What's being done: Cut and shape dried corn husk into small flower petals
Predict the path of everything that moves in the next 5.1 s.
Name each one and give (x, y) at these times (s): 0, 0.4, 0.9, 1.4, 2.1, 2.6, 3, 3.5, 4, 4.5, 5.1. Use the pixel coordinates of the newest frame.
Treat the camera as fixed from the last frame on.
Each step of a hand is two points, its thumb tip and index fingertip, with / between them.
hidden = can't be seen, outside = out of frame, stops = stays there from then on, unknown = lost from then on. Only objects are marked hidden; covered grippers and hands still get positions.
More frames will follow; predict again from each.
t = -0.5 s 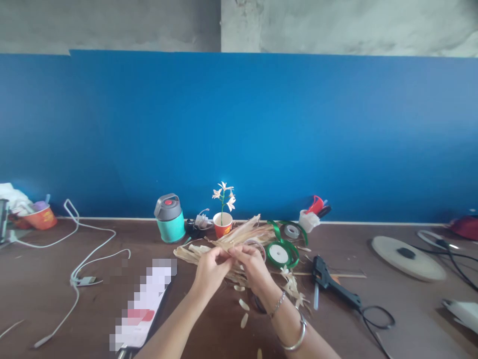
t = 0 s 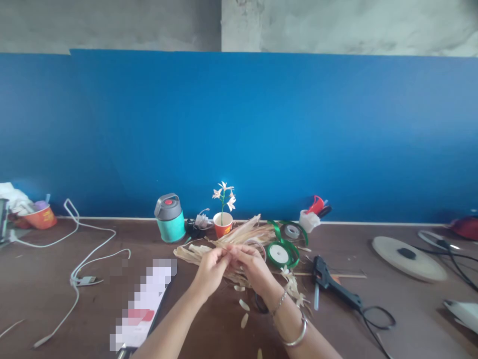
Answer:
small corn husk petal: (229, 251) (231, 252) (232, 252) (231, 253) (233, 254) (242, 251) (226, 249) (227, 250) stops
left hand: (236, 252)/(237, 259) (240, 257)/(237, 260) (240, 255)/(238, 262) (242, 256)/(245, 265) (241, 265)/(233, 269) (241, 256)/(243, 270) (229, 248)/(229, 254) (228, 245)/(227, 256) (230, 248)/(229, 251) (230, 249)/(225, 260) (229, 260)/(230, 260)
right hand: (232, 250)/(228, 253) (233, 248)/(235, 258) (233, 248)/(238, 256) (232, 248)/(240, 261) (231, 246)/(244, 261) (244, 237)/(245, 251) (228, 251)/(228, 253) (231, 250)/(232, 250) (233, 247)/(237, 254) (228, 255)/(231, 258) (230, 250)/(230, 254)

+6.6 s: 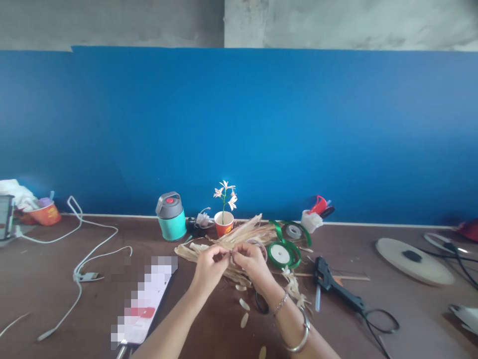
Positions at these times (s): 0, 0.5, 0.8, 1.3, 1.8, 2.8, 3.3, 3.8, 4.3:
right hand: (233, 254)/(233, 260) (233, 255)/(231, 256) (233, 257)/(233, 260) (232, 252)/(232, 257) (231, 253)/(228, 257) (235, 252)/(229, 255) (236, 249)/(230, 253) (236, 249)/(230, 252) (230, 250)/(226, 248)

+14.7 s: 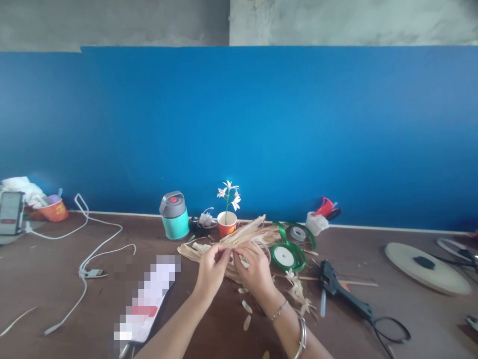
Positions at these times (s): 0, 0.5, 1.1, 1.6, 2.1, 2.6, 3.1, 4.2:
right hand: (237, 253)/(230, 258) (240, 243)/(237, 250) (238, 246)/(237, 252) (237, 246)/(237, 253) (236, 247)/(237, 255) (236, 247)/(238, 254) stops

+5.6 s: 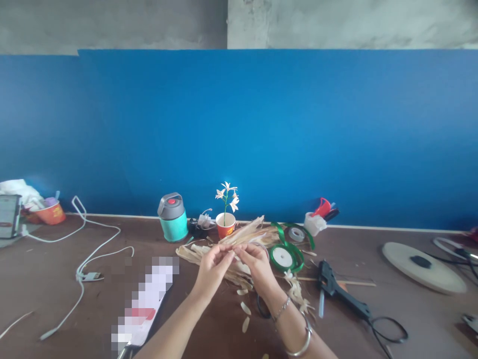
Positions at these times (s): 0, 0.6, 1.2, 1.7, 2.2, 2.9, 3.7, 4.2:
small corn husk petal: (234, 248) (235, 251) (251, 239) (275, 225) (275, 238) (242, 293) (226, 280) hidden
left hand: (235, 250)/(235, 248) (235, 251)/(237, 263) (262, 309)/(259, 309) outside outside/(283, 354) (239, 294)/(238, 303) (226, 284)/(229, 284) (231, 294)/(236, 299)
right hand: (235, 248)/(234, 254) (236, 246)/(237, 255) (252, 235)/(256, 246) (276, 221)/(281, 234) (274, 240)/(282, 252) (247, 294)/(250, 307) (260, 286)/(254, 277) (268, 311)/(248, 284)

